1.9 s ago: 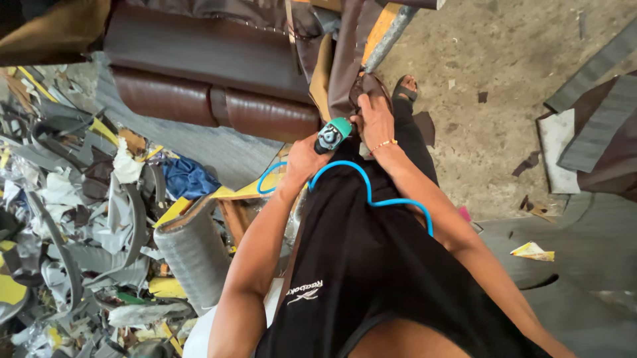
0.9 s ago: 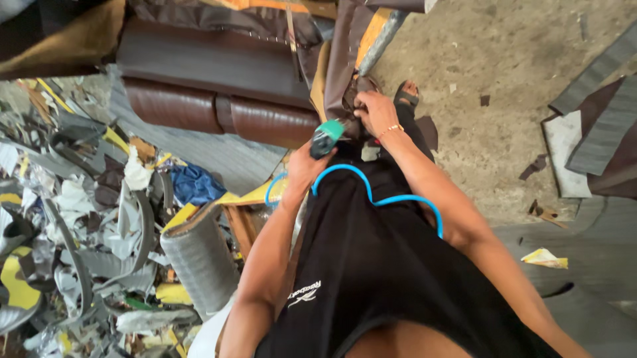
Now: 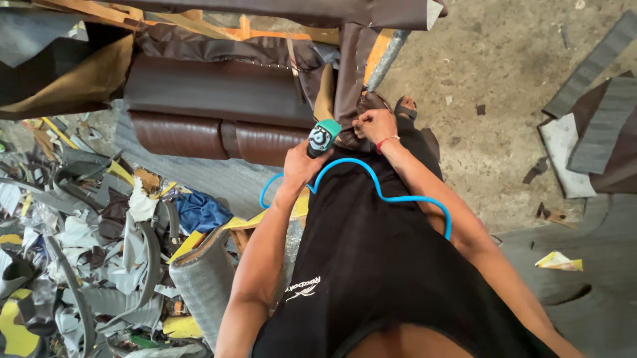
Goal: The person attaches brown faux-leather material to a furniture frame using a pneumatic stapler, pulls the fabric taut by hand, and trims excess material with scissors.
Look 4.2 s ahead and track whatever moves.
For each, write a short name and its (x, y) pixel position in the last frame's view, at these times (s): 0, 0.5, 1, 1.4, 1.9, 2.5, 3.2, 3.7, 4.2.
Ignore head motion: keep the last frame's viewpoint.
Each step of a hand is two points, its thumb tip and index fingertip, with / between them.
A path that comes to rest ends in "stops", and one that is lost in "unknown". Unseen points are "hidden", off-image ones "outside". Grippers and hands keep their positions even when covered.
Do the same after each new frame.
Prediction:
teal pneumatic stapler: (322, 137) (324, 133) (326, 140) (330, 136) (329, 138) (347, 136) (314, 134) (332, 120) (330, 124)
brown faux-leather armrest cover: (356, 121) (359, 118) (357, 122) (355, 121) (357, 120) (367, 114) (358, 125) stops
left hand: (332, 150)/(320, 143) (334, 146)/(323, 140) (335, 154)/(324, 145) (337, 150)/(327, 139) (338, 152)/(329, 139) (340, 151)/(340, 134) (323, 148)/(312, 144) (328, 136)/(325, 118) (335, 140)/(326, 126)
right hand: (354, 120)/(357, 124) (350, 123)/(353, 127) (354, 124)/(361, 124) (354, 124)/(365, 116) (353, 121)/(366, 107) (358, 123)/(370, 108) (353, 108)/(357, 109) (355, 105)/(361, 108) (356, 111)/(360, 113)

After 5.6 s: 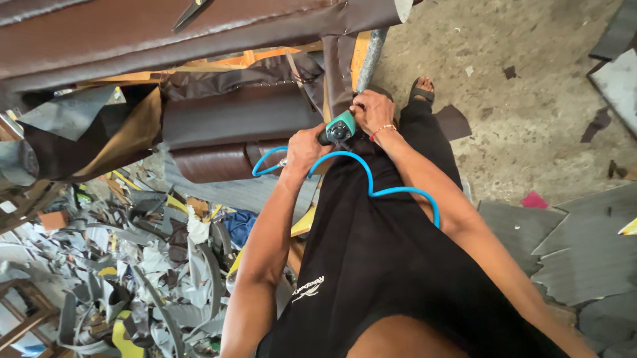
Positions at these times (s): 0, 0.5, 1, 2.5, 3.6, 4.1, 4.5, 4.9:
teal pneumatic stapler: (338, 129) (328, 128) (328, 120) (314, 152) hidden (554, 150) (415, 149) (383, 121)
blue coiled air hose: (368, 173) (366, 170) (362, 168) (386, 166) hidden hidden (581, 115) (511, 91)
left hand: (334, 143)/(330, 129) (326, 144)/(321, 129) (323, 134)/(321, 118) (328, 153)/(320, 156) (501, 175)/(504, 179) (526, 140)/(554, 136) (423, 134)/(425, 148) (386, 108)/(390, 120)
right hand: (351, 108)/(355, 107) (349, 103)/(356, 97) (350, 102)/(354, 101) (366, 107)/(363, 107) (612, 7)/(604, 3) outside (369, 103)/(338, 117) (388, 98)/(350, 111)

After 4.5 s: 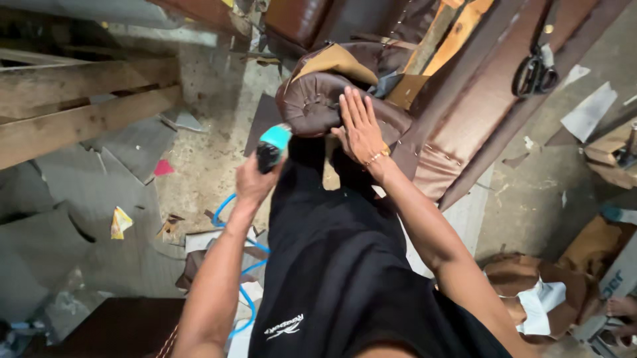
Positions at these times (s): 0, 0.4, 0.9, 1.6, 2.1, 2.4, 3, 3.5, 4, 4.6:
teal pneumatic stapler: (272, 146) (314, 136) (314, 122) (309, 124) (309, 124) (320, 117) (334, 125) (329, 125) (343, 126) (324, 118)
blue coiled air hose: (249, 266) (287, 240) (294, 225) (288, 223) (286, 221) (291, 216) (302, 217) (304, 219) (309, 216) (303, 219)
brown faux-leather armrest cover: (318, 101) (318, 101) (335, 96) (327, 95) (327, 93) (332, 92) (331, 98) (329, 98) (327, 100) (320, 99)
left hand: (282, 161)/(268, 154) (323, 147)/(310, 141) (326, 132)/(312, 131) (320, 135)/(309, 134) (320, 135)/(308, 133) (329, 128)/(317, 120) (337, 139)/(326, 126) (337, 136)/(328, 128) (350, 135)/(340, 124) (337, 130)/(322, 126)
right hand: (335, 132)/(344, 98) (328, 146)/(340, 109) (350, 128)/(354, 115) (344, 116)/(345, 102) (341, 115)/(342, 106) (343, 121)/(342, 107) (341, 137)/(343, 121) (343, 137)/(346, 115) (348, 145)/(347, 130) (352, 146)/(351, 126)

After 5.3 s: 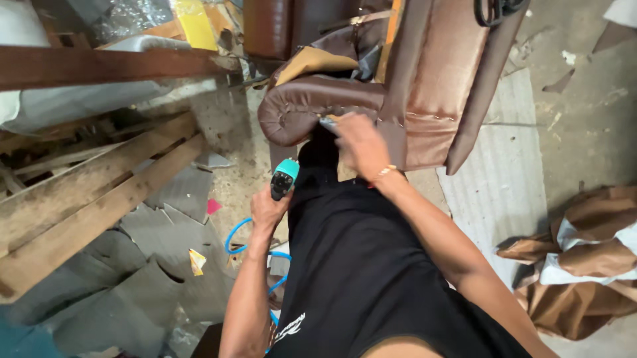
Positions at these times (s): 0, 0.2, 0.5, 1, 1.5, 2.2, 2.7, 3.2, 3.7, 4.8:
teal pneumatic stapler: (284, 178) (276, 188) (269, 199) (245, 228) (246, 189) (244, 149) (316, 118) (319, 122) (318, 117) outside
blue coiled air hose: (279, 256) (269, 269) (247, 263) (256, 282) (255, 246) (234, 234) (264, 166) (258, 218) (272, 169) (566, 240)
black-handled scissors: (498, 9) (498, 9) (498, 9) (498, 9) (498, 9) (498, 9) (498, 9) (498, 9) (498, 9) outside
left hand: (291, 188)/(280, 187) (278, 200)/(269, 195) (277, 211)/(267, 209) (258, 228)/(257, 237) (258, 192)/(253, 193) (253, 162)/(241, 153) (322, 143)/(327, 116) (331, 146)/(325, 122) (318, 131)/(317, 119) outside/(548, 5)
right hand: (341, 146)/(336, 128) (363, 158)/(366, 130) (315, 133)/(303, 113) (311, 147)/(293, 125) (292, 159)/(274, 141) (288, 121)/(288, 104) (427, 193)/(423, 186) (490, 200)/(481, 198) (537, 193)/(526, 187) outside

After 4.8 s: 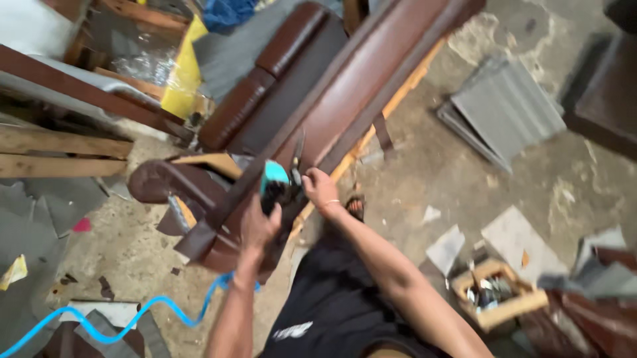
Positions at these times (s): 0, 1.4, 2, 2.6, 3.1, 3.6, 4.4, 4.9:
teal pneumatic stapler: (274, 186) (383, 34) (393, 20) stops
blue coiled air hose: (139, 313) (314, 61) (335, 51) (335, 51) (335, 51) (335, 51) hidden hidden
black-handled scissors: (297, 171) outside outside outside (433, 0) outside stops
left hand: (279, 203)/(264, 196) (384, 55)/(383, 38) outside outside outside/(443, 5) outside outside outside
right hand: (304, 177)/(308, 173) outside outside outside outside outside outside outside

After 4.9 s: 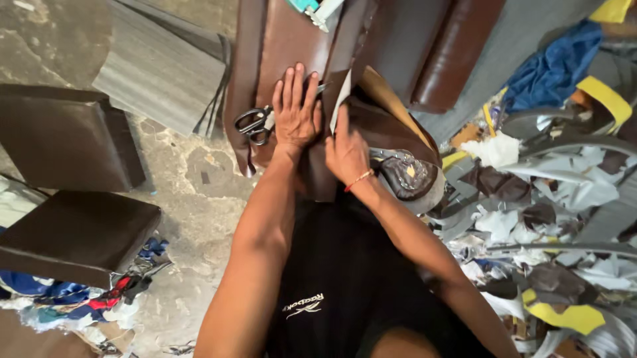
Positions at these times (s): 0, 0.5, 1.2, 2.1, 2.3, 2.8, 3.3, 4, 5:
black-handled scissors: (265, 120) (265, 120) (265, 120) (276, 107) (272, 124) (271, 150) (320, 147) (324, 139) (332, 137)
brown faux-leather piece with grey backing: (350, 104) (359, 111) (358, 120) (367, 91) (356, 84) (368, 98) (380, 114) (375, 104) (367, 103)
left hand: (318, 106)/(313, 78) (318, 104)/(314, 74) (320, 101)/(314, 70) (259, 138)/(255, 123) (254, 150)/(254, 138) (252, 187)/(239, 175) (304, 175)/(282, 170) (305, 160)/(295, 157) (319, 153)/(310, 158)
right hand: (330, 142)/(345, 110) (327, 149)/(336, 136) (328, 139)/(333, 136) (367, 80)/(372, 78) (337, 111)/(337, 98) (344, 144)/(341, 122) (342, 148)/(351, 131) (343, 133)/(343, 127) (339, 82)/(339, 76)

